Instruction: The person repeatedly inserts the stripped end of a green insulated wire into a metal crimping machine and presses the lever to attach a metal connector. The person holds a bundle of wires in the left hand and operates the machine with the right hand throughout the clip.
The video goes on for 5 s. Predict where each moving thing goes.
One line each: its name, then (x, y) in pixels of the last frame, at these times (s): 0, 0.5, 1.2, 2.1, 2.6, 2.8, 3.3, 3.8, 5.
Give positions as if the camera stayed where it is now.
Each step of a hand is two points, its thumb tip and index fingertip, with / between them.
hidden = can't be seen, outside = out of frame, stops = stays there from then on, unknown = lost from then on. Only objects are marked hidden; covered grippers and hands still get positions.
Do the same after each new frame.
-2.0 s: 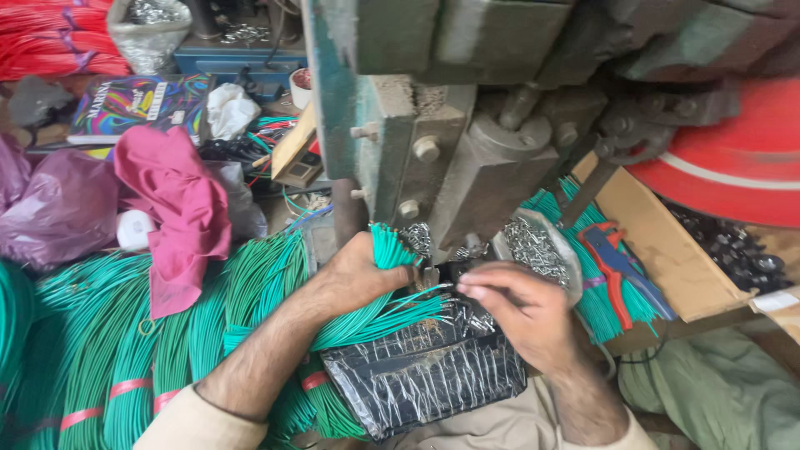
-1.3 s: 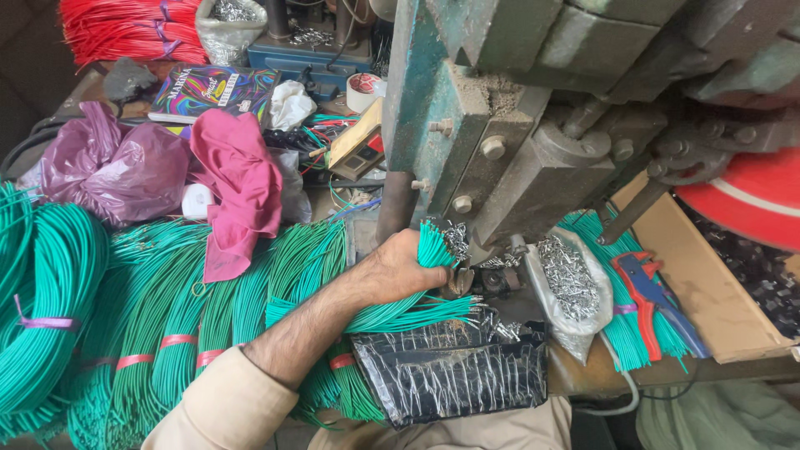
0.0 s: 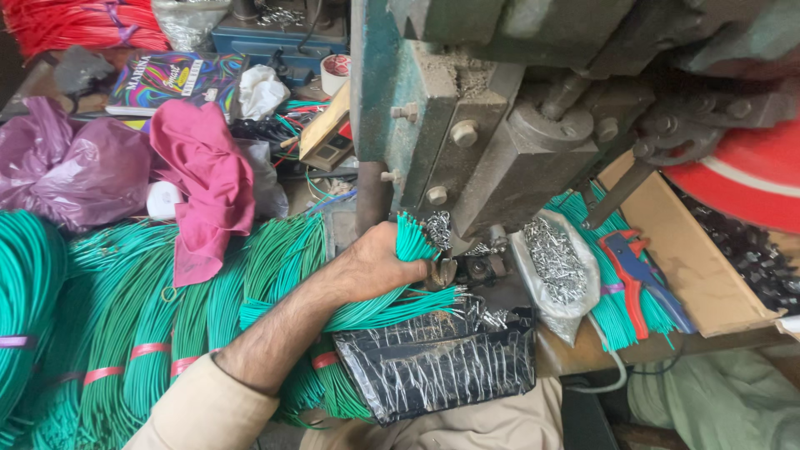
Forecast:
right hand: (642, 438)/(644, 418) outside/(662, 440) (524, 334)/(525, 317) (509, 315)/(506, 305) (485, 268)/(481, 260) (467, 266)/(462, 254) (457, 269)/(452, 265) (490, 304)/(488, 294) (454, 267)/(450, 262)

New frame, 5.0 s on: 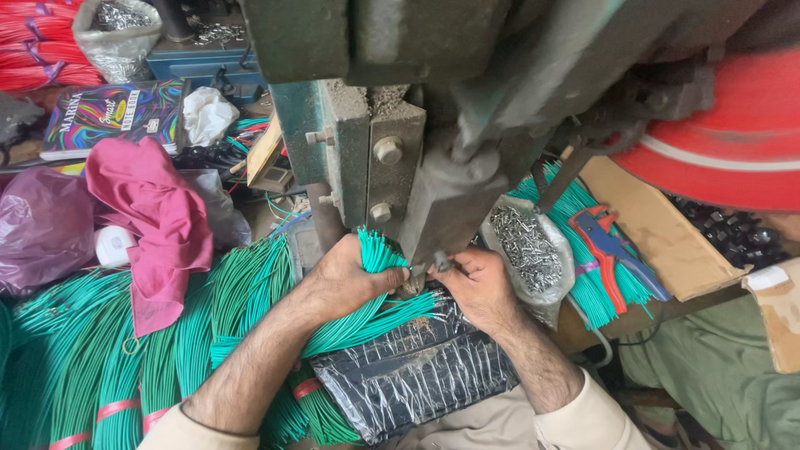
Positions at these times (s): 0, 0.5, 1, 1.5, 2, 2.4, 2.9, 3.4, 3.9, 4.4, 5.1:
right hand: (432, 267)/(427, 262) (432, 278)/(427, 269) (467, 292)/(462, 281) (438, 266)/(433, 261) (433, 269)/(430, 267) (484, 305)/(477, 295) (475, 307)/(480, 298) (456, 270)/(447, 260) (435, 270)/(431, 267) (452, 285)/(444, 277) (458, 268)/(451, 262)

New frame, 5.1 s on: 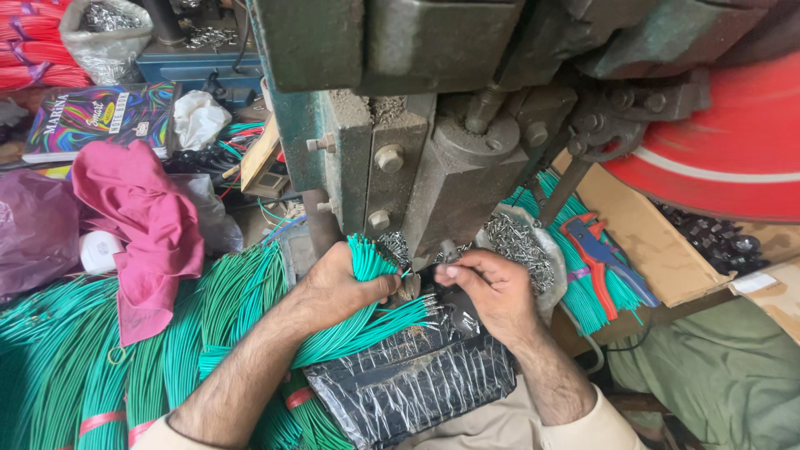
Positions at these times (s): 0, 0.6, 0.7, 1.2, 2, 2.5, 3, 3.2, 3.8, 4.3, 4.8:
right hand: (451, 274)/(444, 268) (427, 275)/(425, 275) (425, 277)/(421, 274) (468, 314)/(464, 306) (426, 275)/(422, 271) (452, 296)/(443, 288) (472, 300)/(463, 288) (460, 272)/(453, 269) (426, 276)/(422, 273) (445, 292)/(438, 284) (454, 286)/(449, 279)

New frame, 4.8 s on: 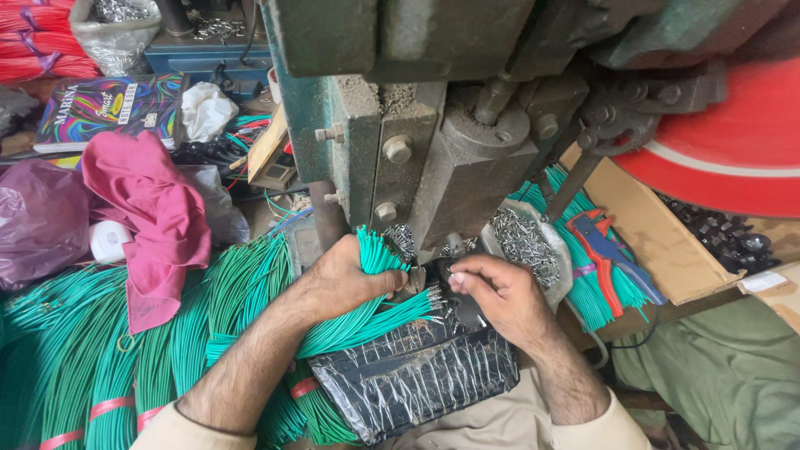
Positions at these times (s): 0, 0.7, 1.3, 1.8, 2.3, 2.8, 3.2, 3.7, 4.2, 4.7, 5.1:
right hand: (458, 280)/(453, 274) (433, 269)/(432, 269) (458, 315)/(453, 307) (451, 267)/(442, 262) (430, 271)/(429, 269) (448, 291)/(441, 284) (461, 300)/(454, 290) (434, 268)/(430, 265) (429, 271)/(425, 267) (484, 322)/(487, 313) (440, 270)/(432, 265)

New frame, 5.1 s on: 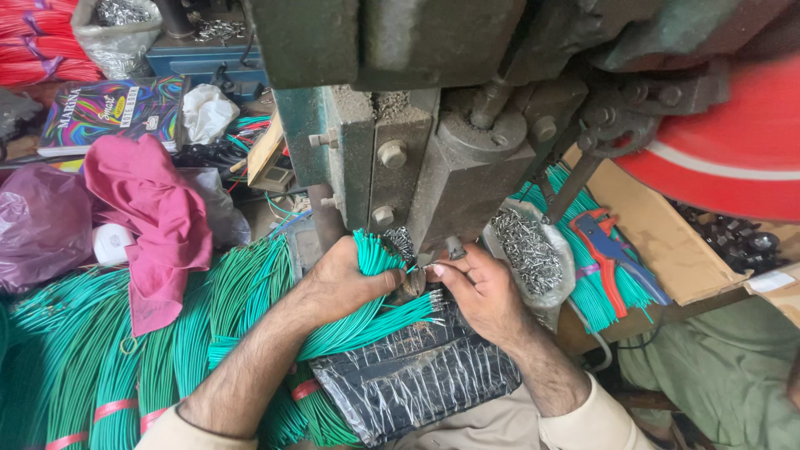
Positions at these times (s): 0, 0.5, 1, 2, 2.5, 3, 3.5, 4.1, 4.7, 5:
left hand: (397, 278)/(398, 263) (396, 276)/(395, 259) (398, 285)/(398, 275) (400, 280)/(399, 276) (396, 277)/(396, 270) (399, 278)/(396, 275) (403, 288)/(405, 282) (394, 281)/(396, 274) stops
right hand: (442, 271)/(433, 265) (433, 271)/(429, 268) (520, 266)/(515, 250) (485, 278)/(474, 268) (442, 268)/(434, 264) (431, 271)/(429, 267) (492, 299)/(486, 288) (464, 275)/(457, 269) (430, 273)/(427, 268) (431, 272)/(430, 267)

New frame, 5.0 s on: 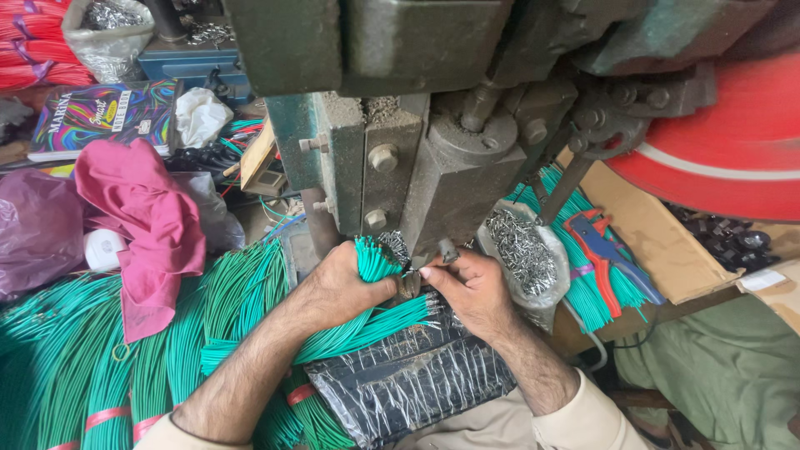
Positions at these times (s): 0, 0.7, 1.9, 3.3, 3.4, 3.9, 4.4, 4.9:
right hand: (427, 274)/(425, 269) (428, 274)/(424, 270) (461, 279)/(453, 270) (471, 315)/(470, 305) (469, 309)/(472, 303) (432, 273)/(428, 269) (431, 281)/(425, 273) (470, 302)/(467, 294)

